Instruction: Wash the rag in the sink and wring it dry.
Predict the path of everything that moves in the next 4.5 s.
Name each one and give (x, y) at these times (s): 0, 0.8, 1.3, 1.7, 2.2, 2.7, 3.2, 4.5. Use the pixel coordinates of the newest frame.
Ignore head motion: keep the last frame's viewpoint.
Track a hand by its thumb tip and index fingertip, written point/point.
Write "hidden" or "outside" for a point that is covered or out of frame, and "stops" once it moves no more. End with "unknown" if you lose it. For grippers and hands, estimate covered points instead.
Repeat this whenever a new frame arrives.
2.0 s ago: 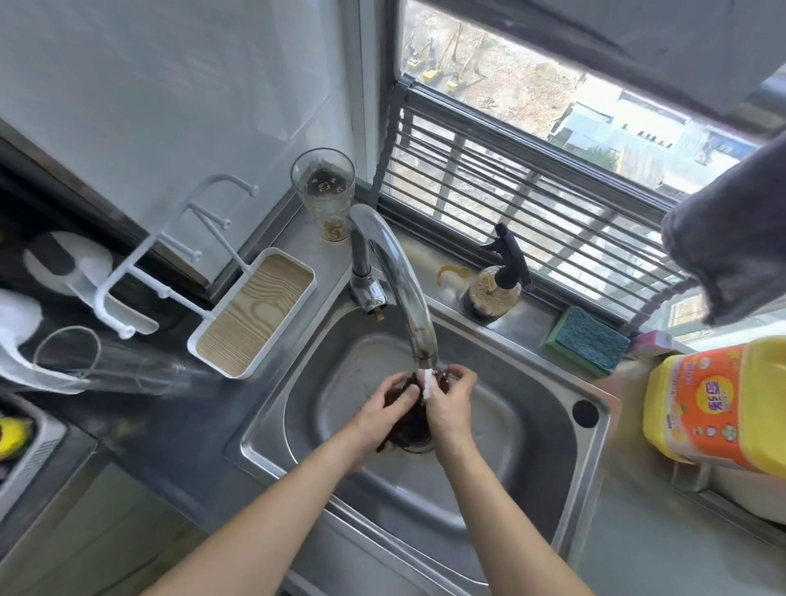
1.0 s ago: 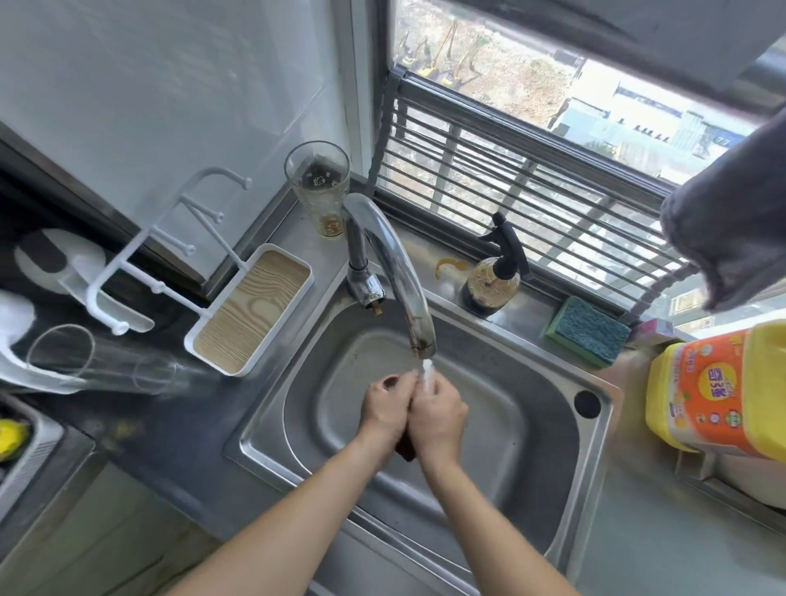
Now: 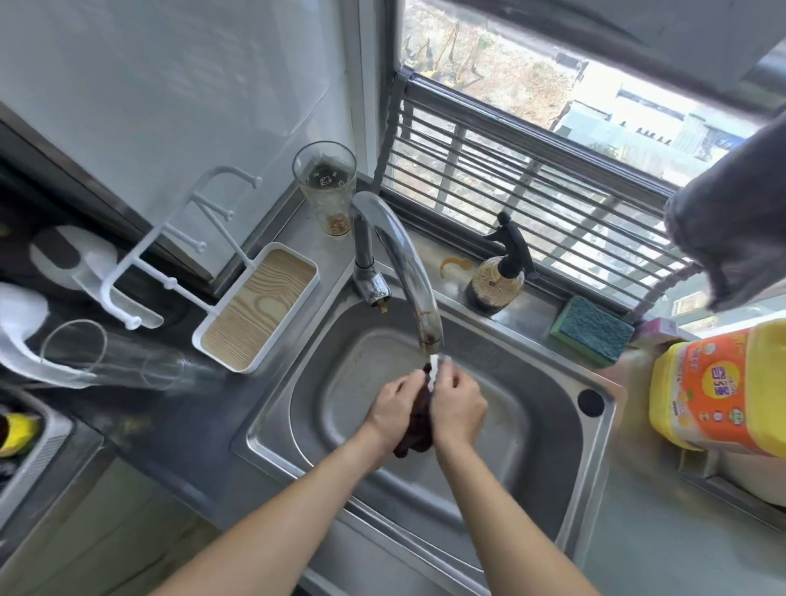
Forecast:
dark brown rag: (418, 424) (410, 398) (414, 389) (415, 403) (414, 417) (415, 425) (419, 412) (415, 398)
left hand: (425, 368)/(436, 398) (392, 359)/(395, 373) (402, 357)/(409, 377) (407, 378)/(416, 386) (419, 368)/(426, 400) (422, 376)/(424, 408) (422, 360)/(421, 392) (385, 301)/(398, 312)
right hand: (451, 361)/(439, 381) (429, 374)/(437, 379) (410, 376)/(402, 388) (434, 364)/(445, 361) (427, 365)/(419, 385) (443, 361)/(429, 385) (450, 358)/(442, 371) (414, 368)/(418, 368)

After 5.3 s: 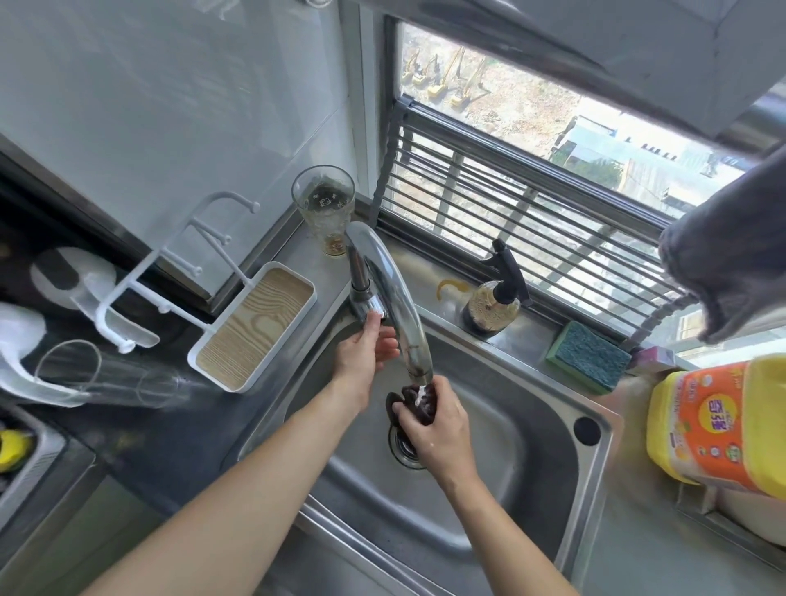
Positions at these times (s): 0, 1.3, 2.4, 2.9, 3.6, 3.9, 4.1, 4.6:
dark brown rag: (415, 407) (392, 422) (396, 441) (408, 432) (402, 449) (393, 444) (394, 443) (404, 447)
left hand: (376, 324)/(397, 336) (381, 464)/(394, 415) (376, 425)/(385, 420) (425, 461)/(397, 450) (382, 426)/(388, 425) (378, 447)/(370, 449) (384, 459)/(372, 467) (402, 481)/(390, 467)
right hand: (397, 404)/(416, 393) (406, 429)/(403, 411) (386, 467)/(397, 462) (417, 433)/(427, 430) (379, 478)/(393, 481) (404, 464)/(405, 451) (395, 445)/(403, 432) (408, 454)/(420, 439)

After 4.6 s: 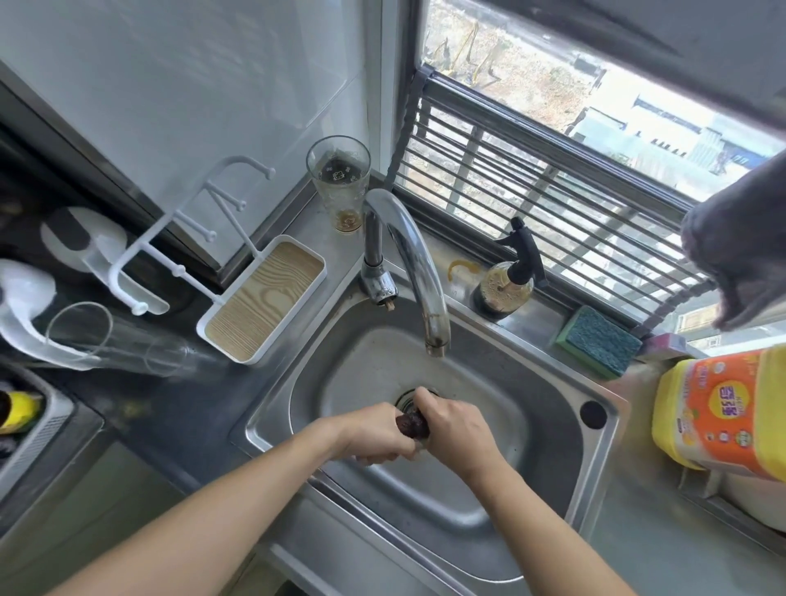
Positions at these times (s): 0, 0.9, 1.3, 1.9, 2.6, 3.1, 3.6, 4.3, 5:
dark brown rag: (411, 424) (407, 420) (419, 424) (409, 421) (408, 412) (411, 406) (420, 380) (410, 395) (435, 393)
left hand: (408, 456)/(397, 442) (387, 419)/(388, 417) (417, 446)/(405, 450) (414, 451)/(407, 436) (381, 427)/(388, 387) (384, 396)/(394, 399) (417, 397)/(424, 391) (370, 353)/(364, 360) (356, 359)/(349, 335)
right hand: (414, 432)/(427, 417) (410, 436)/(417, 411) (435, 435)/(430, 402) (410, 433)/(422, 402) (425, 402)/(418, 411) (425, 402)/(430, 400) (444, 373)/(429, 366) (446, 404)/(456, 379) (527, 409)/(530, 386)

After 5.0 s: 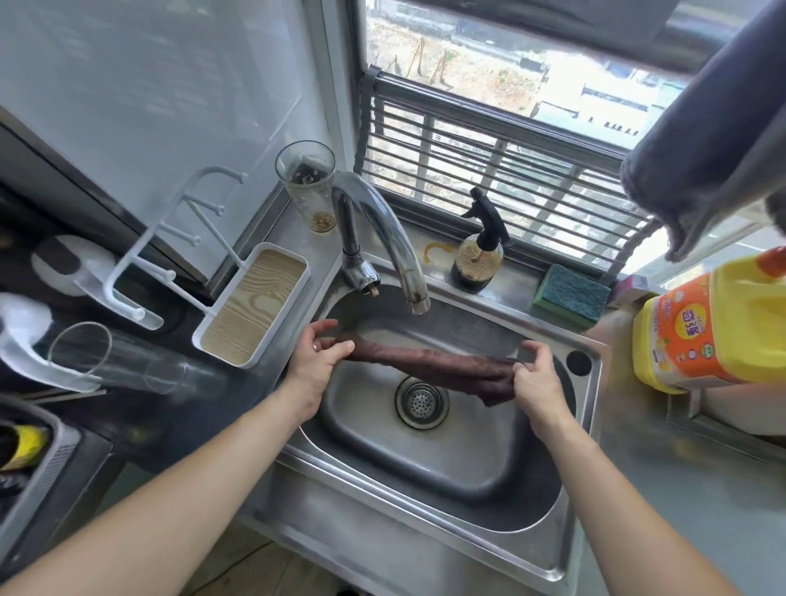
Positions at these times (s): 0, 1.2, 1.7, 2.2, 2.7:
dark brown rag: (430, 367) (414, 385) (399, 393) (431, 418) (472, 394)
left hand: (350, 347)/(340, 326) (405, 355)/(414, 368) (392, 369)/(398, 372) (407, 415)/(414, 411) (439, 397)/(437, 388)
right hand: (518, 368)/(517, 347) (424, 387)/(418, 371) (447, 396)/(436, 400) (449, 415)/(470, 405) (488, 414)/(493, 397)

